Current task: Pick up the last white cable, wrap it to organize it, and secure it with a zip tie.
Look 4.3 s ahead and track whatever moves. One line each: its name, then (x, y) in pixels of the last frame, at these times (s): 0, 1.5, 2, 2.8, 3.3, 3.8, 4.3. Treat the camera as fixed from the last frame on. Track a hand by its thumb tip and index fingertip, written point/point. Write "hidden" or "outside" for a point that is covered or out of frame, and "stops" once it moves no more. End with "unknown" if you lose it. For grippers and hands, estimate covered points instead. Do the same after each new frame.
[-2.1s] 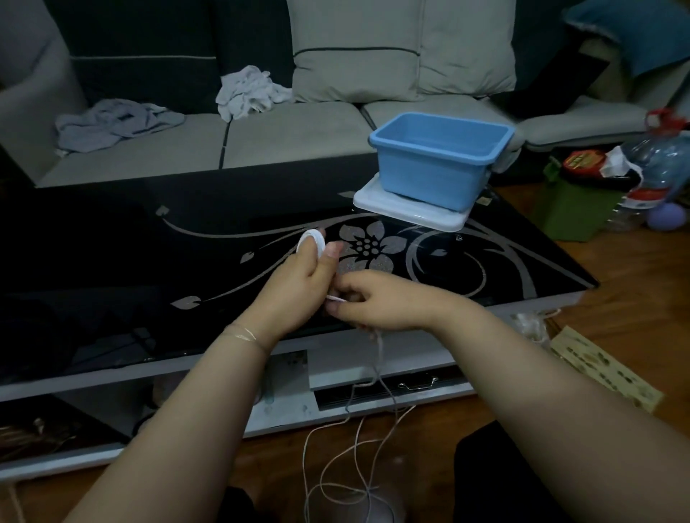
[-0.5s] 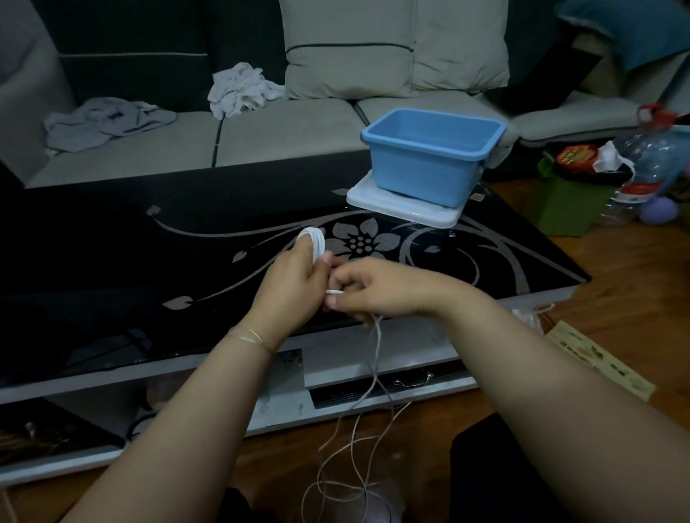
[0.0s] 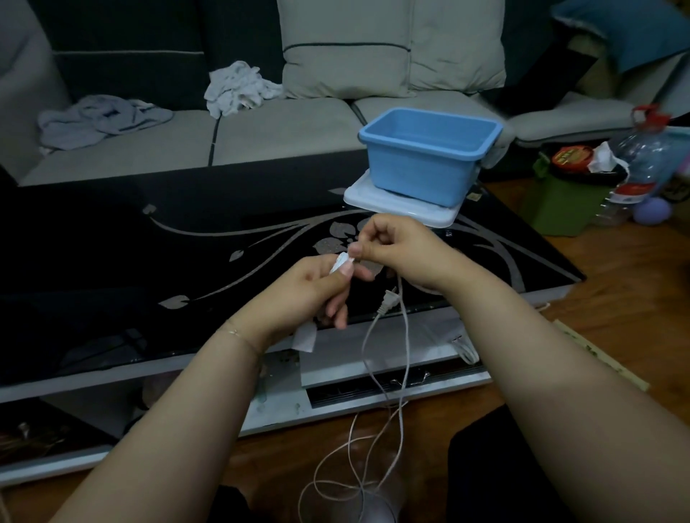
white power cable: (341, 263) (332, 264) (340, 260) (301, 262) (311, 246) (354, 269) (335, 264)
left hand: (352, 260)/(370, 278) (378, 277)/(346, 282) (352, 258)/(371, 268) (310, 237)/(321, 221) (334, 257)/(322, 250) (356, 254)/(365, 293) (349, 249)/(375, 258)
right hand: (343, 246)/(358, 249) (339, 295)/(346, 297) (348, 241)/(357, 245) (321, 299)/(310, 293) (323, 313)/(337, 324) (345, 279)/(371, 273) (347, 231)/(351, 247)

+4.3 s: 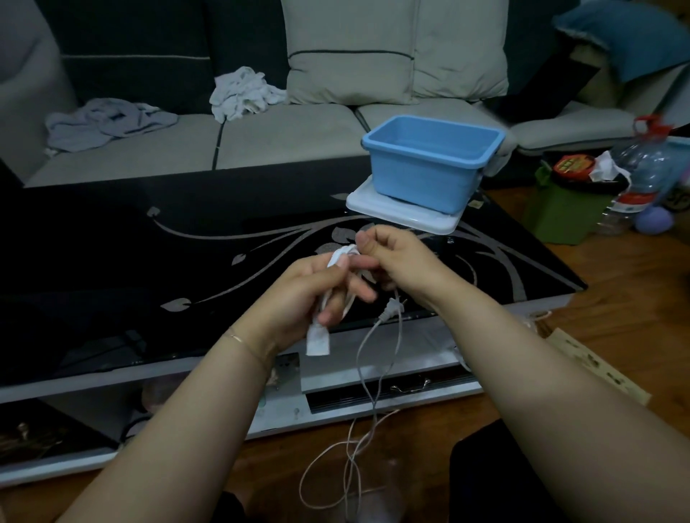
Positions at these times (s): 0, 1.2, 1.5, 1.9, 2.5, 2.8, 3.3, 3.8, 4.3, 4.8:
white power cable: (336, 270) (345, 286) (348, 278) (324, 274) (305, 263) (306, 239) (349, 287) (338, 279) (296, 258) (297, 233)
left hand: (350, 256)/(377, 265) (379, 296)/(369, 298) (368, 272)/(371, 288) (314, 235)/(363, 250) (283, 205)/(340, 224) (337, 235)/(343, 244) (376, 283)/(355, 309) (340, 241)/(378, 268) (267, 207)/(317, 225) (325, 224)/(332, 228)
right hand: (349, 237)/(353, 252) (345, 273)/(360, 281) (361, 240)/(367, 248) (337, 250)/(328, 268) (318, 311)/(312, 308) (324, 310)/(335, 319) (362, 287)/(367, 287) (353, 239)/(354, 258) (313, 315)/(302, 304) (322, 309)/(331, 317)

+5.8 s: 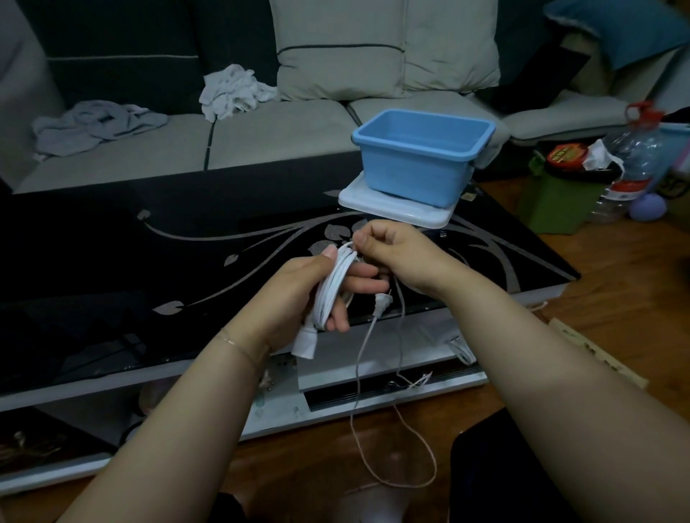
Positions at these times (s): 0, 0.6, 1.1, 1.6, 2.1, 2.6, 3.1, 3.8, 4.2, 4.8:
white power cable: (332, 285) (286, 258) (293, 237) (346, 283) (336, 292) (315, 264) (287, 256) (339, 273) (330, 275) (284, 257)
left hand: (335, 245)/(374, 274) (275, 222)/(309, 224) (311, 229)/(331, 241) (354, 261)/(369, 285) (341, 264)/(363, 291) (295, 224)/(339, 235) (276, 222)/(305, 223) (360, 264)/(361, 282) (323, 234)/(367, 261) (292, 235)/(305, 223)
right hand: (349, 235)/(353, 250) (312, 307)/(300, 306) (322, 301)/(334, 308) (347, 264)/(344, 254) (340, 240)/(341, 272) (330, 250)/(326, 272) (321, 316)/(307, 293) (354, 255)/(348, 246) (354, 233)/(364, 257) (316, 306)/(321, 306)

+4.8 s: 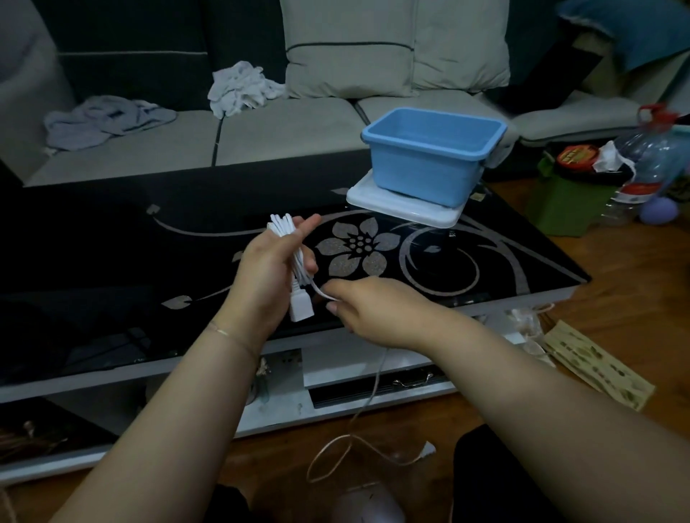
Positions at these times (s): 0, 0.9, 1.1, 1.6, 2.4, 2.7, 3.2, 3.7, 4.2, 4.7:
white power cable: (294, 253) (347, 263) (345, 273) (337, 269) (297, 237) (310, 240) (353, 277) (328, 257) (296, 246) (330, 254)
left hand: (303, 232)/(316, 220) (370, 253)/(358, 291) (370, 284)/(365, 288) (330, 231)/(359, 239) (316, 238)/(316, 219) (334, 248)/(325, 238) (372, 286)/(375, 287) (335, 231)/(359, 229) (310, 230)/(308, 211) (347, 239)/(343, 281)
right hand: (325, 303)/(330, 303) (350, 278)/(368, 271) (369, 242)/(378, 235) (354, 240)/(356, 260) (335, 313)/(329, 308) (340, 313)/(335, 312) (352, 263)/(368, 253) (356, 247)/(361, 264) (324, 302)/(319, 300) (340, 273)/(344, 289)

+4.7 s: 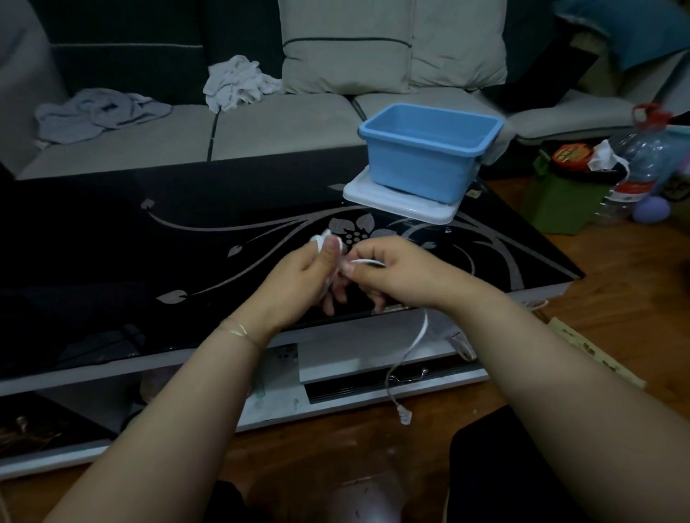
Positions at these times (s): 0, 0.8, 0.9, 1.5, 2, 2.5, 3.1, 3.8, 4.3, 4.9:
white power cable: (327, 248) (337, 269) (332, 261) (288, 241) (321, 239) (353, 271) (281, 237) (324, 285) (331, 301) (355, 260)
left hand: (343, 233)/(339, 275) (341, 229)/(372, 250) (338, 230)/(369, 233) (300, 224)/(305, 211) (343, 244)/(332, 255) (353, 234)/(377, 263) (266, 203)/(299, 201) (309, 214)/(356, 273) (325, 238)/(348, 277) (346, 236)/(355, 246)
right hand: (336, 268)/(340, 283) (354, 233)/(352, 251) (352, 239)/(346, 262) (331, 315)/(309, 276) (332, 296)/(338, 295) (368, 220)/(387, 228) (339, 287)/(314, 266) (319, 285)/(324, 258) (312, 283)/(318, 262) (352, 221)/(352, 234)

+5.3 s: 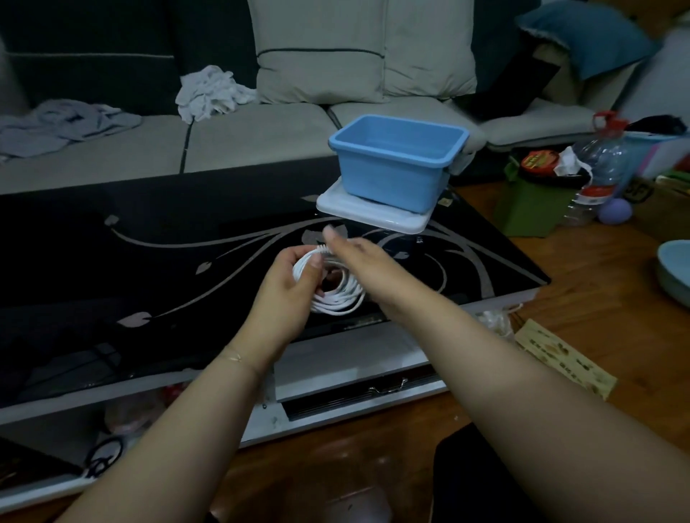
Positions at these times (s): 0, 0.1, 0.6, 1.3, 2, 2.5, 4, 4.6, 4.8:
white power cable: (332, 283) (334, 282) (323, 305) (306, 305) (315, 317) (318, 329) (317, 321) (339, 338) (336, 323)
thin black zip tie: hidden hidden (408, 256) (318, 267) (309, 271) (321, 269) (324, 275) (333, 266) (335, 264)
left hand: (317, 253)/(322, 250) (317, 252)/(322, 252) (323, 269)/(318, 273) (304, 255)/(306, 263) (310, 263)/(316, 274) (322, 260)/(340, 290) (322, 259)/(312, 289) (350, 290)/(349, 292) (339, 279)/(346, 287)
right hand: (317, 230)/(317, 260) (359, 201)/(358, 234) (412, 258)/(411, 254) (323, 266)/(313, 268) (306, 285)/(307, 274) (307, 286)/(318, 256) (339, 253)/(306, 300) (328, 287)/(316, 276) (330, 269)/(328, 261)

